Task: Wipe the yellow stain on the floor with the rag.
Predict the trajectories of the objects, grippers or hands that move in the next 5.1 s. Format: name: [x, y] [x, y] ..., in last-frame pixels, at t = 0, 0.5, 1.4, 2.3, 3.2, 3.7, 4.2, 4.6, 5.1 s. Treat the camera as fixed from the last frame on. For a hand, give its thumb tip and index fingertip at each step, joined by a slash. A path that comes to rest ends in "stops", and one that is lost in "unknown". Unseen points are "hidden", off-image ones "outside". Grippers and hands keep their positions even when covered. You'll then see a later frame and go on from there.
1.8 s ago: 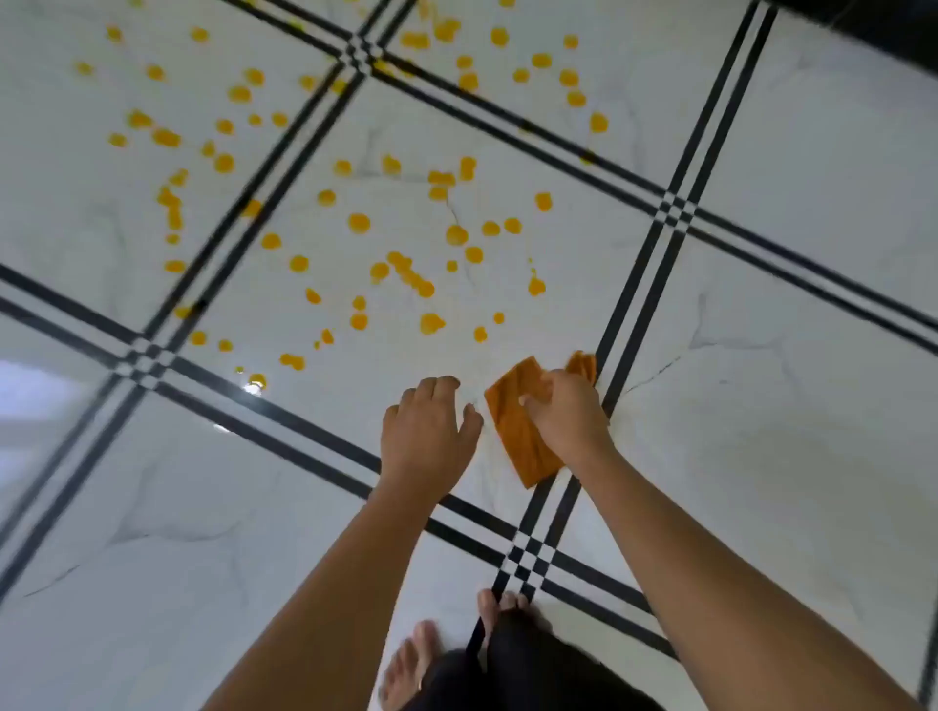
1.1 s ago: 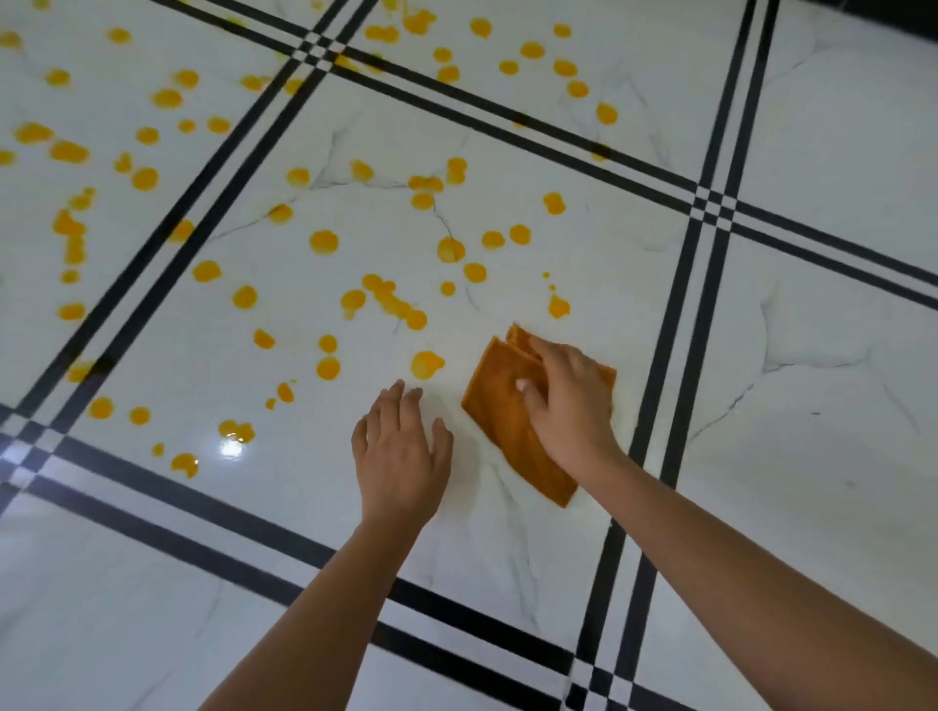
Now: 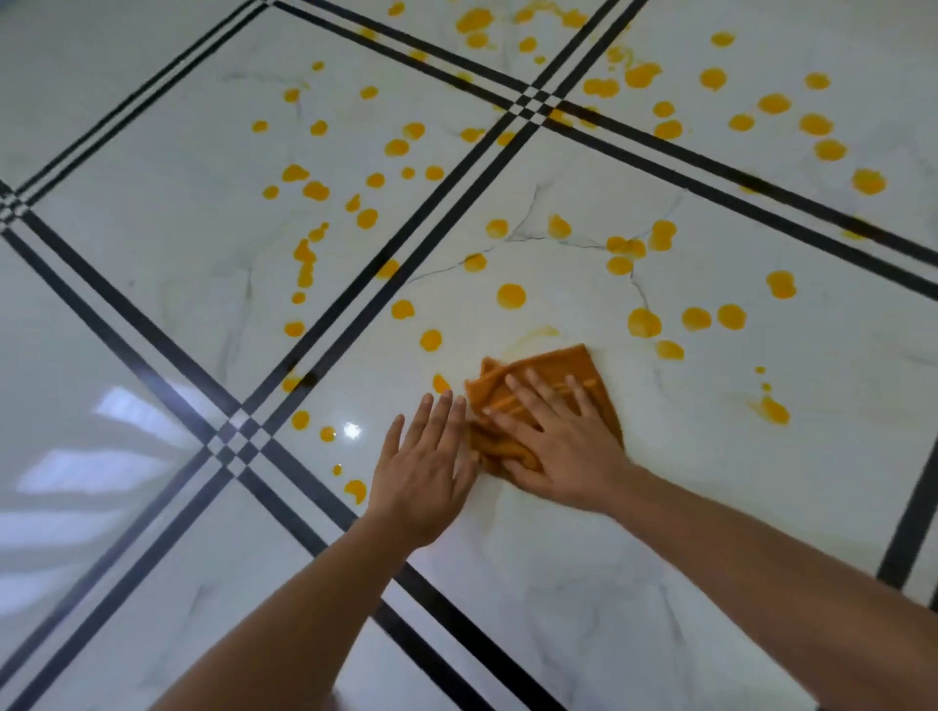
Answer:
orange rag: [542, 415] [519, 367] [469, 386] [349, 388] [286, 405] [355, 372] [415, 281] [486, 280] [561, 311]
left hand: [470, 450]/[456, 386] [393, 424]/[388, 374] [472, 371]/[447, 322] [406, 400]/[389, 342] [334, 411]/[321, 354] [401, 365]/[376, 317] [470, 268]/[437, 232] [528, 275]/[516, 234] [477, 280]/[451, 245]
right hand: [504, 457]/[491, 403] [466, 383]/[480, 342] [517, 361]/[536, 322] [446, 382]/[458, 344] [387, 372]/[402, 330] [427, 320]/[443, 285] [536, 296]/[545, 278] [568, 297]/[569, 265] [526, 324]/[516, 282]

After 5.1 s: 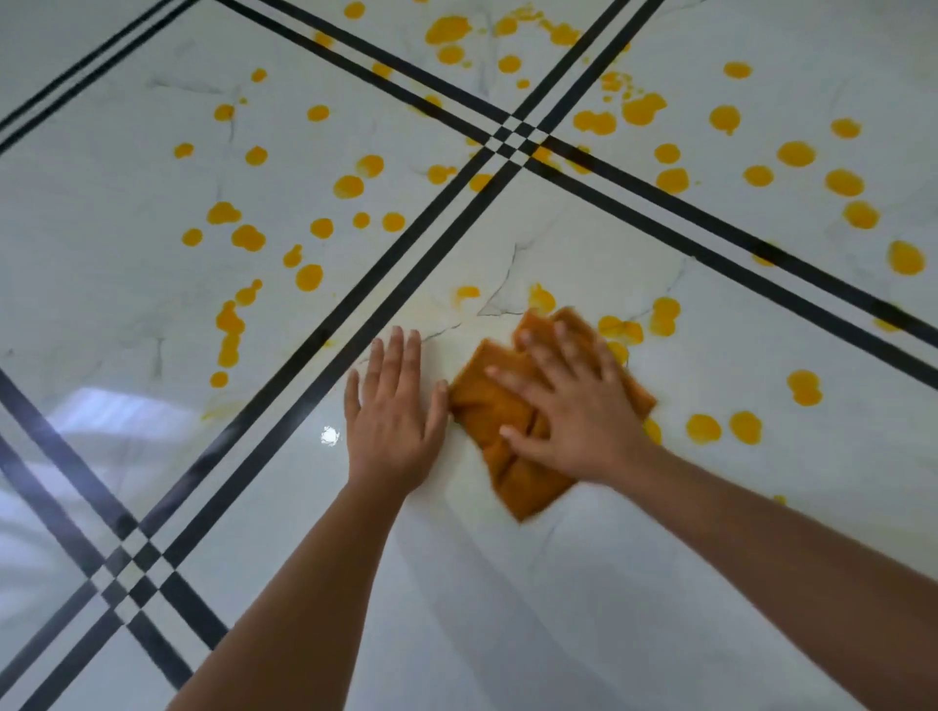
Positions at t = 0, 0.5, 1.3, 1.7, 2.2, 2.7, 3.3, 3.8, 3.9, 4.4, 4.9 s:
orange rag: [545, 410] [659, 329] [775, 519] [810, 522] [816, 463] [823, 480] [798, 437] [777, 404] [786, 400] [776, 345] [851, 253]
left hand: [440, 382]/[410, 327] [539, 362]/[502, 307] [666, 464]/[622, 384] [707, 483]/[662, 400] [768, 426]/[727, 361] [809, 311]/[780, 270] [701, 332]/[689, 299] [693, 327]/[674, 292] [697, 329]/[678, 288] [683, 276]/[662, 227] [755, 217]/[727, 175]
right hand: [502, 429]/[491, 369] [618, 329]/[617, 280] [724, 532]/[709, 461] [758, 529]/[747, 462] [848, 439]/[841, 383] [858, 408]/[847, 387] [831, 376]/[824, 389] [839, 399]/[874, 394] [854, 368]/[909, 335] [718, 342]/[727, 292] [793, 247]/[811, 212]

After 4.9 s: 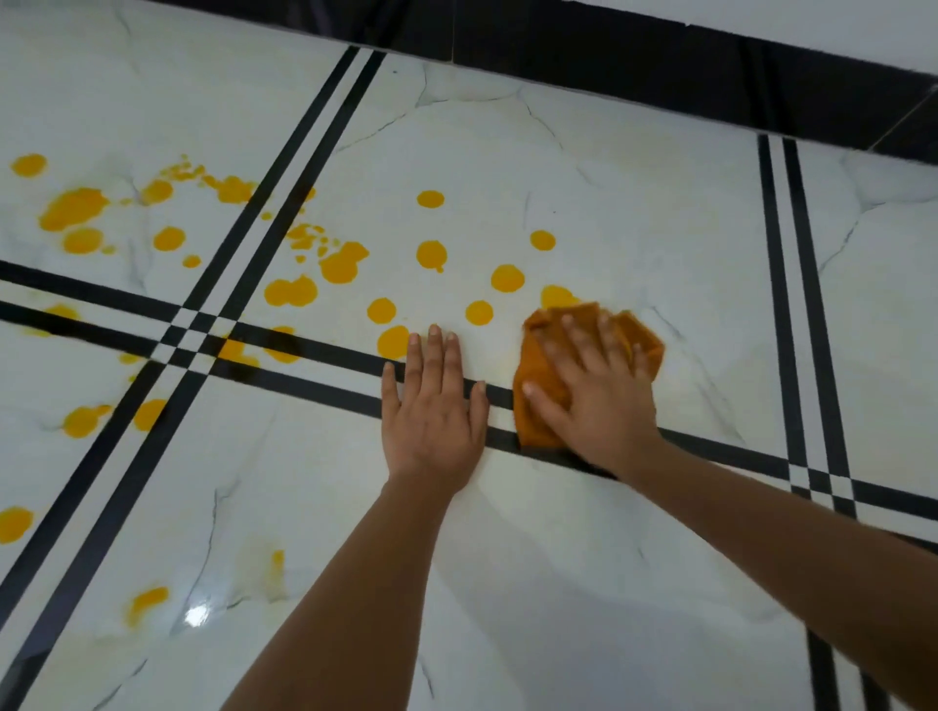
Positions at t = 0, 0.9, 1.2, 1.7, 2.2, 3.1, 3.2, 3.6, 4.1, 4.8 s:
orange rag: [583, 375] [549, 251] [542, 264] [547, 358] [339, 458] [357, 371] [364, 366] [350, 306] [379, 218] [431, 262]
left hand: [478, 380]/[445, 325] [489, 349]/[443, 314] [493, 348]/[446, 308] [435, 393]/[394, 336] [208, 500]/[164, 440] [229, 426]/[199, 375] [243, 420]/[213, 372] [265, 333]/[231, 302] [291, 307]/[239, 290] [359, 327]/[300, 312]
right hand: [531, 385]/[539, 334] [505, 270]/[499, 235] [501, 286]/[493, 247] [485, 388]/[503, 321] [347, 385]/[325, 388] [322, 399]/[319, 339] [327, 387]/[329, 322] [314, 341]/[302, 290] [356, 241]/[337, 210] [418, 291]/[388, 251]

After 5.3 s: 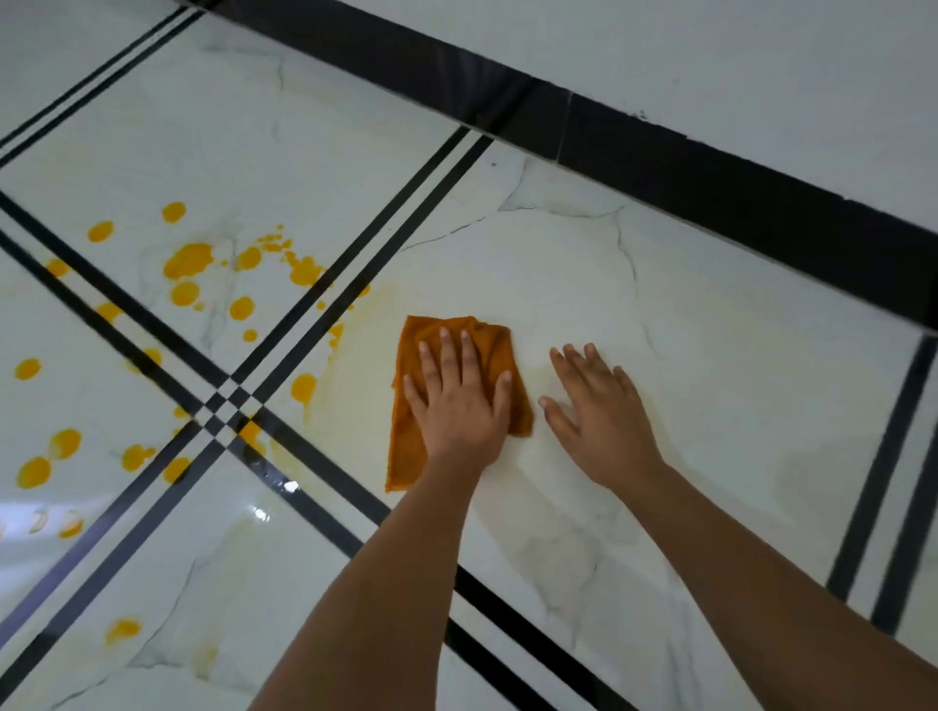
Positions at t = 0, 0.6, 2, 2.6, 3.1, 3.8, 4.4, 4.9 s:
orange rag: [454, 396] [313, 371] [311, 300] [212, 378] [192, 506] [165, 530] [126, 598] [206, 656]
left hand: [505, 368]/[460, 328] [364, 385]/[364, 327] [361, 301]/[357, 256] [269, 373]/[262, 321] [251, 530]/[267, 454] [239, 515]/[218, 451] [197, 593]/[183, 521] [277, 686]/[274, 591]
right hand: [544, 392]/[555, 342] [410, 357]/[424, 312] [407, 326]/[443, 287] [318, 397]/[357, 353] [318, 452]/[351, 407] [300, 533]/[332, 473] [280, 569]/[292, 511] [372, 555]/[399, 493]

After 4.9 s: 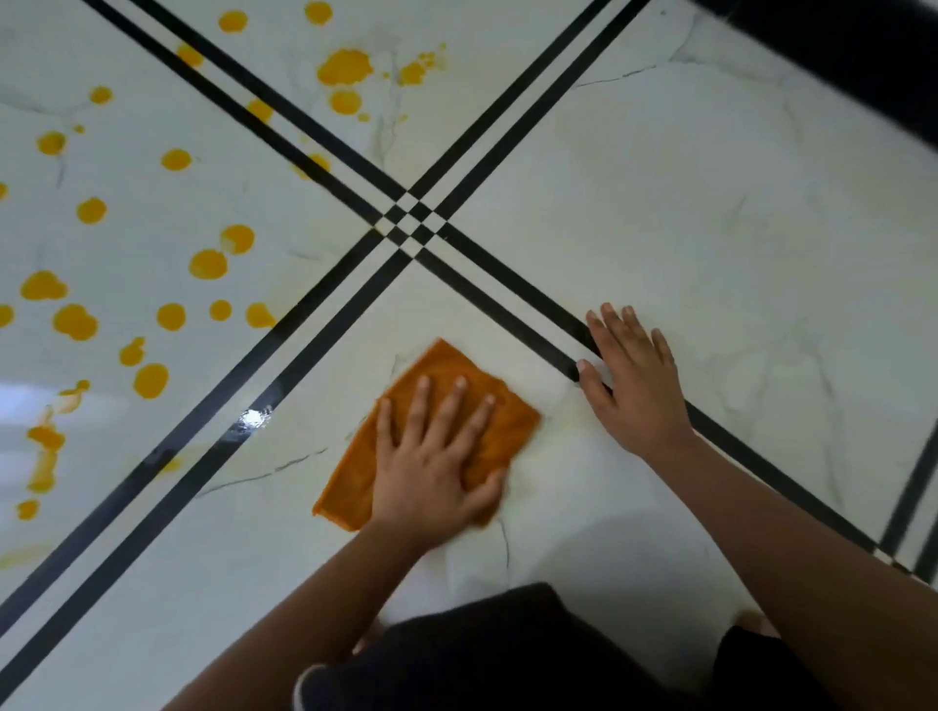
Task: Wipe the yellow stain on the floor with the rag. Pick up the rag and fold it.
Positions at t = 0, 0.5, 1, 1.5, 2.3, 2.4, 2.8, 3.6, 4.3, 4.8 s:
orange rag: [428, 440] [484, 344] [480, 389] [357, 362] [157, 482] [103, 506] outside [111, 455] [186, 442] hidden
left hand: [505, 463]/[486, 389] [556, 364]/[540, 296] [547, 416]/[538, 342] [427, 370]/[406, 304] [235, 476]/[208, 414] [180, 478]/[135, 425] [65, 461]/outside [184, 424]/[135, 372] [163, 384]/[160, 382] unknown
right hand: [583, 359]/[590, 315] [646, 359]/[650, 317] [597, 373]/[599, 330] [475, 322]/[476, 282] [280, 381]/[282, 337] [259, 397]/[262, 353] [197, 428]/[204, 377] [263, 392]/[272, 342] [229, 384]/[242, 385] unknown

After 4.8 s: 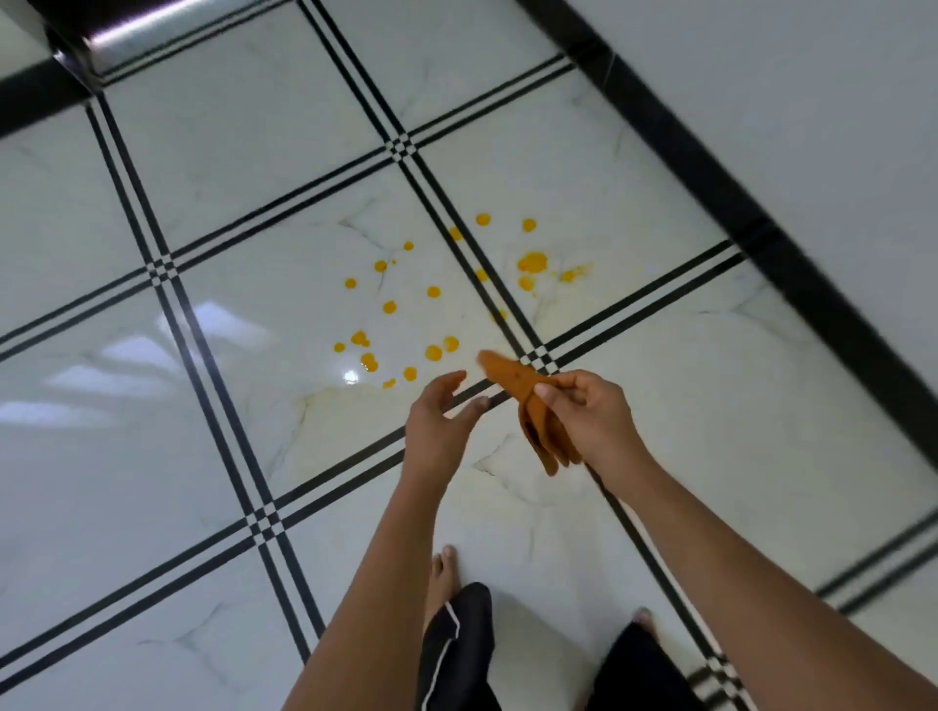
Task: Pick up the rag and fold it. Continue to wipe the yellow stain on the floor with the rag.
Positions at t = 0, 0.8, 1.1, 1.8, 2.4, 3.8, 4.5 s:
orange rag: [536, 408] hidden hidden hidden outside [417, 245] [345, 296]

